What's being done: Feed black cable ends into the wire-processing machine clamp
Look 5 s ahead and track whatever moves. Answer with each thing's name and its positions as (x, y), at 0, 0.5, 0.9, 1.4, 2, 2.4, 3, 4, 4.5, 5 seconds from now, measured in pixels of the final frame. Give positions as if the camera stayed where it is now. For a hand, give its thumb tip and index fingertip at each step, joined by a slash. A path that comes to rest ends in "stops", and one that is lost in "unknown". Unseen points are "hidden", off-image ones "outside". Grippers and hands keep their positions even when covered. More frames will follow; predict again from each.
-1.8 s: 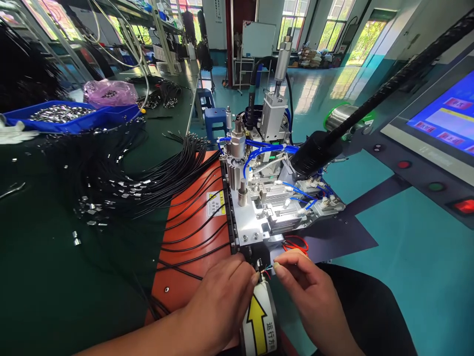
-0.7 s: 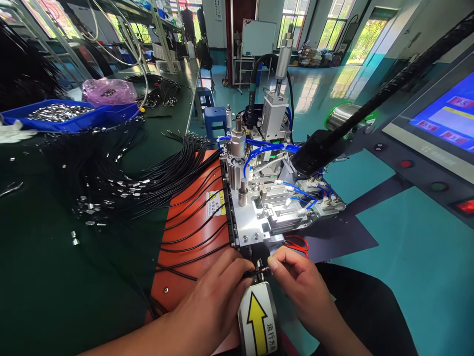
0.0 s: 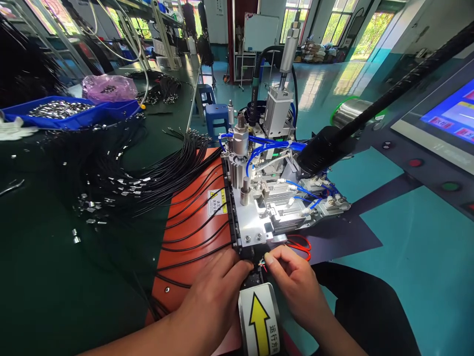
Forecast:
black cable with stripped end: (181, 285) (181, 285) (180, 286) (178, 283) (178, 283) (178, 283) (178, 283) (176, 282) (178, 282) (188, 265)
left hand: (241, 276)/(254, 276) (236, 276)/(252, 274) (238, 278)/(253, 277) (232, 289)/(253, 269) (237, 289)/(253, 270) (238, 287)/(252, 271) (236, 284)/(252, 271) (231, 283)/(241, 286) (229, 307)/(241, 276) (246, 313)/(264, 300)
right hand: (266, 254)/(267, 270) (266, 252)/(267, 269) (266, 254)/(266, 268) (269, 256)/(269, 270) (267, 263)/(269, 281) (271, 259)/(264, 261) (269, 258)/(267, 268) (266, 252)/(267, 271) unknown

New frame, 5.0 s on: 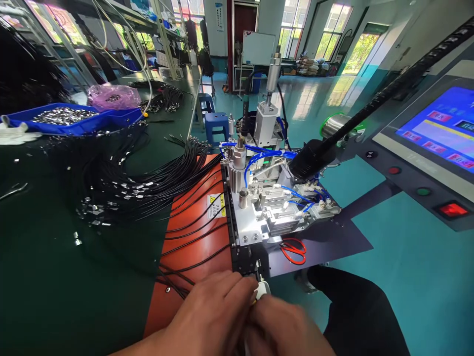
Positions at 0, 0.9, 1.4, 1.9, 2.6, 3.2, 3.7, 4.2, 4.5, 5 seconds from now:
black cable with stripped end: (178, 289) (177, 293) (177, 293) (176, 293) (177, 295) (176, 295) (177, 296) (176, 298) stops
left hand: (244, 306)/(260, 295) (248, 276)/(251, 285) (248, 275)/(246, 289) (255, 278)/(259, 278) (253, 276)/(254, 288) (253, 274)/(254, 286) (249, 274)/(252, 283) (245, 275)/(258, 270) (243, 275)/(256, 271) (241, 275)/(255, 270)

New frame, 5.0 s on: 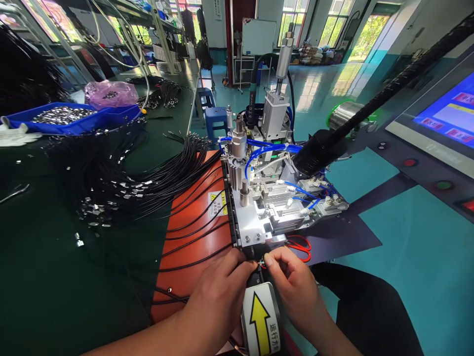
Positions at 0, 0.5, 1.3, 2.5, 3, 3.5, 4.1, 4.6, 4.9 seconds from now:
right hand: (267, 255)/(265, 268) (266, 255)/(265, 268) (268, 257)/(265, 269) (267, 256)/(264, 267) (274, 262)/(270, 264) stops

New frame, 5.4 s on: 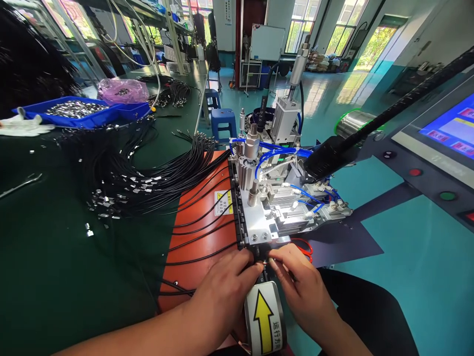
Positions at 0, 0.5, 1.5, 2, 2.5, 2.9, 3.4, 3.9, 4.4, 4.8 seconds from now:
black cable with stripped end: (181, 293) (182, 293) (176, 294) (175, 294) (196, 267) stops
black cable with stripped end: hidden hidden hidden hidden (180, 282) (193, 255) stops
left hand: (252, 277)/(264, 275) (251, 276)/(265, 274) (246, 279)/(259, 276) (235, 294)/(249, 281) (230, 309)/(257, 282) (246, 289)/(265, 288) (260, 277)/(265, 281) (259, 276)/(263, 282) (260, 275)/(257, 291) (259, 275)/(258, 289)
right hand: (276, 262)/(267, 264) (273, 259)/(271, 268) (273, 257)/(272, 272) (263, 292)/(260, 295) (256, 311)/(255, 328) (271, 285)/(261, 287) (284, 285)/(284, 270) (285, 285)/(284, 271) (281, 286)/(278, 272) (282, 287)/(278, 273)

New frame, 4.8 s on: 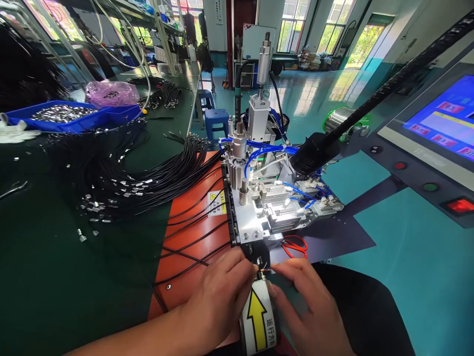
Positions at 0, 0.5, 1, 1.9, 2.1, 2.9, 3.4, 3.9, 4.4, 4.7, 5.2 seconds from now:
right hand: (274, 284)/(271, 270) (273, 289)/(270, 271) (271, 285)/(266, 266) (275, 281)/(270, 267) (278, 271)/(273, 265) (266, 278)/(261, 284) (263, 272)/(262, 278) (264, 274)/(265, 281) (264, 269)/(261, 275) (276, 261)/(272, 274) (268, 258)/(270, 274)

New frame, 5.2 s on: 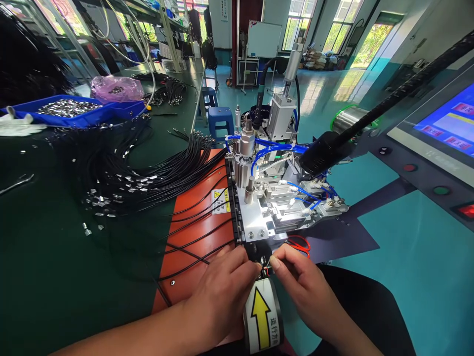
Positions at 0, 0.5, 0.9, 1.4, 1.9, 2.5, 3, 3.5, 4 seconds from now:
left hand: (252, 271)/(259, 279) (246, 273)/(261, 269) (249, 272)/(261, 271) (248, 271)/(260, 270) (247, 272)/(259, 271) (245, 274)/(259, 270) (247, 278)/(260, 271) (249, 273)/(261, 274) (249, 274)/(261, 275)
right hand: (273, 257)/(274, 273) (269, 253)/(269, 267) (270, 254)/(268, 267) (268, 253)/(267, 266) (269, 254)/(267, 266) (269, 254)/(268, 267) (268, 263)/(266, 273) (271, 257)/(270, 268) (272, 259)/(264, 262)

